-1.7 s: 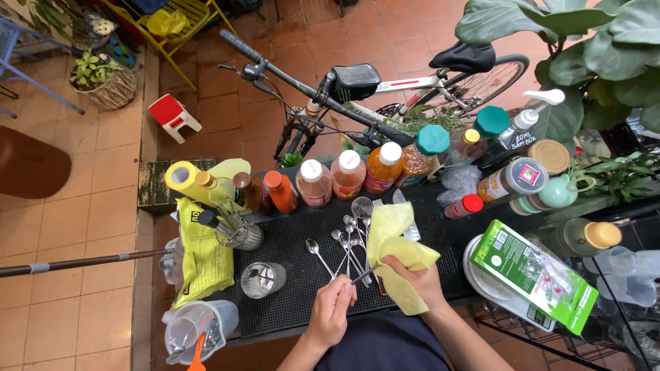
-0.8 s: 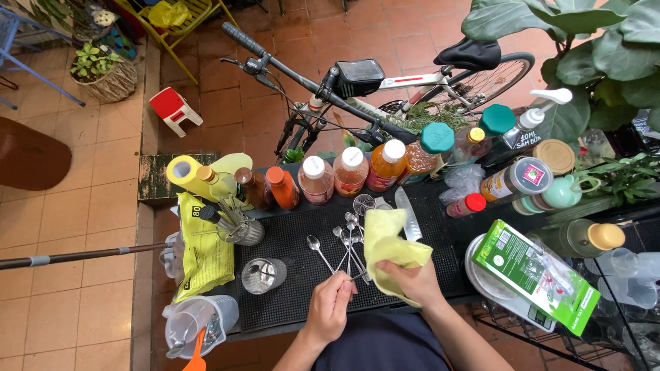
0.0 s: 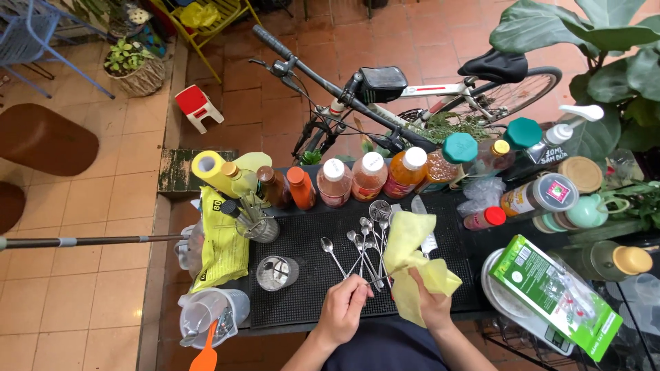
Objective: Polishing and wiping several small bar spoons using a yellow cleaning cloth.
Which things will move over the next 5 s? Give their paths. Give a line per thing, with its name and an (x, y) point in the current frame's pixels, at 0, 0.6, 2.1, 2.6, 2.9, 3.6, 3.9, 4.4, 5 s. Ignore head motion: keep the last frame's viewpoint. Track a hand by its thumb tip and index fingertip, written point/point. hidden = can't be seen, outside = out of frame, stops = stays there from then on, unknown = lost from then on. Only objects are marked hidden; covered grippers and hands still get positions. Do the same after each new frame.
yellow cleaning cloth: (415, 266) (397, 281) (389, 278) (410, 268) (426, 259) (419, 266) (406, 275) (386, 287) (397, 284)
small metal spoon: (378, 279) (369, 292) (362, 294) (382, 279) (381, 281) (380, 292) (375, 292) (365, 296) (356, 287)
left hand: (364, 285)/(366, 295) (373, 294)/(373, 301) (361, 294)/(370, 301) (369, 297)/(367, 297) (363, 297)/(360, 300) (365, 300)/(363, 302) (360, 296)/(357, 299) (362, 295)/(360, 300) (339, 282)/(341, 289)
right hand: (412, 277)/(412, 267) (381, 292)/(383, 280) (375, 288)/(375, 279) (401, 270)/(401, 262) (424, 254)/(419, 247) (407, 268)/(409, 259) (392, 288)/(394, 278) (377, 299)/(376, 296) (387, 296)/(387, 281)

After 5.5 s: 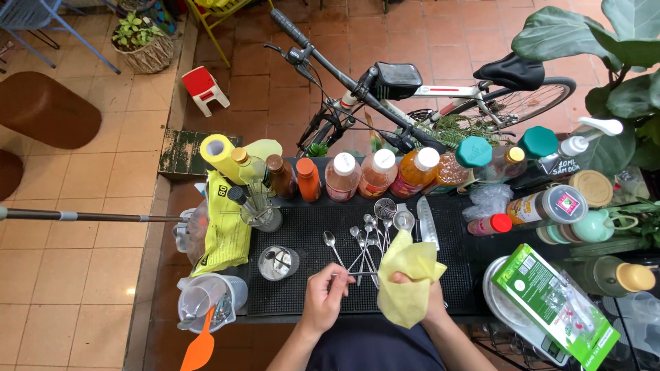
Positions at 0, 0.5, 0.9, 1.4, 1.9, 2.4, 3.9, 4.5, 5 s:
yellow cleaning cloth: (408, 276) (387, 277) (413, 277) (415, 271) (407, 271) (390, 272) (392, 283) (422, 272) (400, 286)
small metal spoon: (366, 273) (361, 288) (388, 286) (383, 284) (379, 283) (371, 290) (370, 295) (379, 294) (373, 298)
left hand: (345, 272)/(348, 283) (364, 286)/(362, 291) (365, 291)/(368, 314) (368, 286)/(372, 310) (370, 288)/(374, 308) (370, 288)/(375, 306) (371, 296)/(375, 310) (369, 304)/(369, 320) (373, 299)/(379, 315)
right hand: (394, 276)/(398, 262) (375, 284)/(376, 273) (398, 286)/(401, 265) (417, 274)/(411, 258) (402, 270)/(402, 257) (383, 280)/(381, 272) (376, 288)/(377, 275) (407, 270)/(409, 260) (384, 294)/(389, 280)

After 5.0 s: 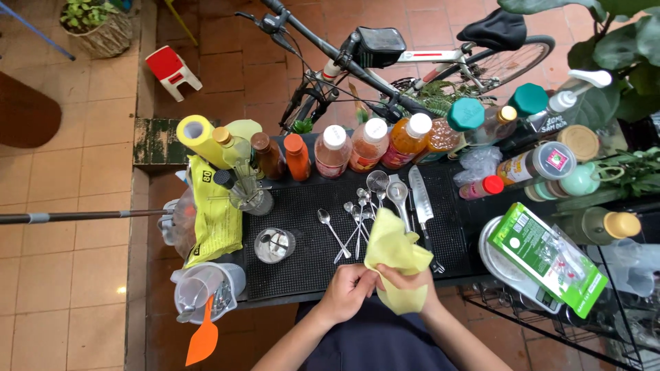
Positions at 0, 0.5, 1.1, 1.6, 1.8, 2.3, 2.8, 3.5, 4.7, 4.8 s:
yellow cleaning cloth: (397, 258) (378, 278) (382, 274) (395, 260) (406, 271) (403, 261) (409, 253) (439, 239) (413, 238) (411, 237)
small metal spoon: (373, 271) (358, 260) (339, 250) (363, 268) (377, 288) (383, 290) (383, 260) (352, 220) (352, 208) (352, 208)
left hand: (374, 272)/(380, 286) (353, 258)/(351, 260) (339, 253)/(335, 257) (365, 272)/(360, 249) (377, 295)/(375, 286) (386, 296)/(383, 300) (380, 267)/(380, 276) (345, 248)/(354, 251) (286, 240)/(286, 237) (286, 239)/(286, 234)
right hand: (382, 267)/(386, 253) (377, 293)/(369, 288) (381, 292)/(375, 283) (385, 270)/(386, 258) (403, 274)/(398, 266) (419, 265)/(401, 255) (408, 257)/(408, 244) (452, 233)/(439, 227) (423, 228)/(409, 225) (423, 229)/(409, 225)

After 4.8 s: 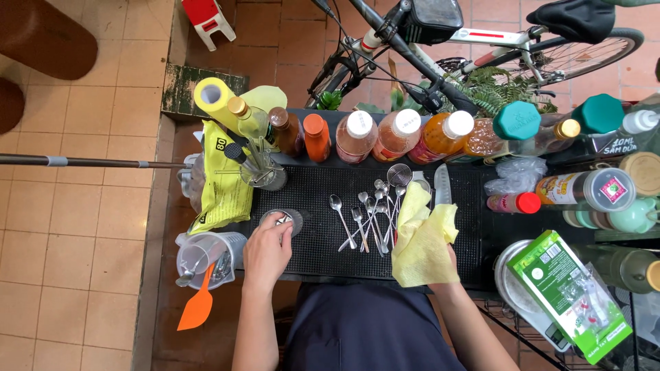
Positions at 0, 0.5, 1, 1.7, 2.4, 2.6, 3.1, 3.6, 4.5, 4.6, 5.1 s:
yellow cleaning cloth: (424, 239) (422, 238) (417, 241) (359, 272) (360, 264) (357, 260) (366, 247) (373, 248) (395, 252) (393, 251) (385, 250)
metal spoon with dark shiny bowl: (283, 221) (283, 220) (283, 224) (334, 245) (326, 245) (317, 238) (349, 249) (366, 257) (364, 284) stops
left hand: (289, 229)/(290, 223) (287, 225)/(283, 212) (288, 226)/(285, 222) (335, 244)/(333, 235) (321, 243)/(323, 234) (310, 235)/(308, 225) (348, 248)/(343, 244) (365, 262)/(364, 250) (372, 289)/(367, 285) (371, 287)/(365, 281) (373, 281)/(378, 269)
right hand: (438, 233)/(424, 226) (434, 233)/(418, 226) (425, 237)/(410, 230) (361, 283)/(351, 269) (365, 273)/(356, 265) (369, 271)/(356, 263) (379, 269)/(366, 262) (372, 263)/(367, 249) (386, 274)/(381, 257) (393, 268)/(384, 255) (372, 285)/(374, 264)

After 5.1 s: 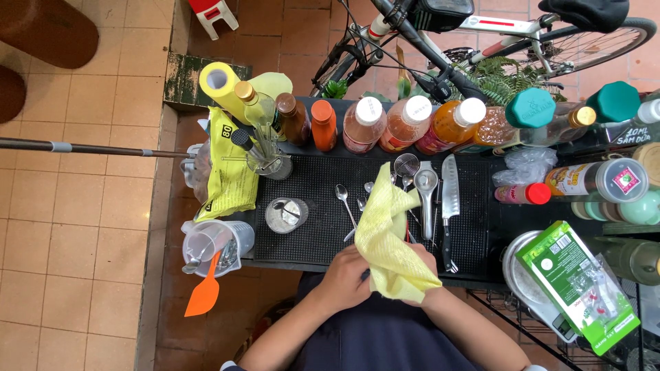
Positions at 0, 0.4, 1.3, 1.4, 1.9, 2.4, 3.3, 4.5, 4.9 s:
yellow cleaning cloth: (392, 242) (399, 227) (422, 247) (424, 247) (418, 245) (421, 243) (421, 269) (445, 252) (421, 264)
metal spoon with dark shiny bowl: (371, 272) (376, 271) (345, 241) (330, 251) (315, 276) (339, 234) (350, 256) (384, 257) (358, 251)
left hand: (381, 272)/(386, 260) (382, 275)/(387, 273) (322, 243)/(327, 243) (299, 246)/(306, 248) (308, 283)/(304, 276) (327, 231)/(330, 228) (318, 248)/(330, 247) (364, 265)/(375, 260) (331, 239)/(337, 252)
right hand: (378, 277)/(380, 256) (388, 252)/(388, 241) (415, 246)/(420, 231) (414, 247)/(421, 230) (404, 253)/(410, 232) (412, 247)/(417, 229) (432, 250)/(408, 245) (436, 248)/(433, 232) (413, 263)/(414, 253)

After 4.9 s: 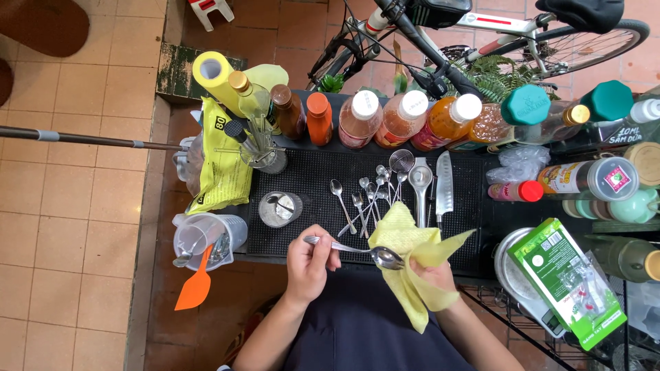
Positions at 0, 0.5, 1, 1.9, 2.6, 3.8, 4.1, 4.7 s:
yellow cleaning cloth: (416, 263) (415, 258) (383, 270) (382, 255) (374, 254) (399, 233) (372, 233) (369, 234)
metal spoon with dark shiny bowl: (354, 249) (353, 246) (352, 254) (326, 240) (349, 249) (344, 248) (345, 247) (349, 248)
left hand: (326, 236)/(332, 250) (326, 236)/(332, 249) (346, 240)/(345, 252) (311, 227)/(314, 235) (360, 246)/(358, 245) (329, 239)/(324, 245) (352, 247)/(348, 246) (355, 245)/(354, 241)
right hand: (408, 261)/(408, 251) (410, 262)/(408, 242) (373, 276)/(362, 259) (383, 249)/(371, 244) (363, 267)/(356, 259) (401, 232)/(389, 239) (371, 253)/(366, 252) (365, 255)/(359, 248)

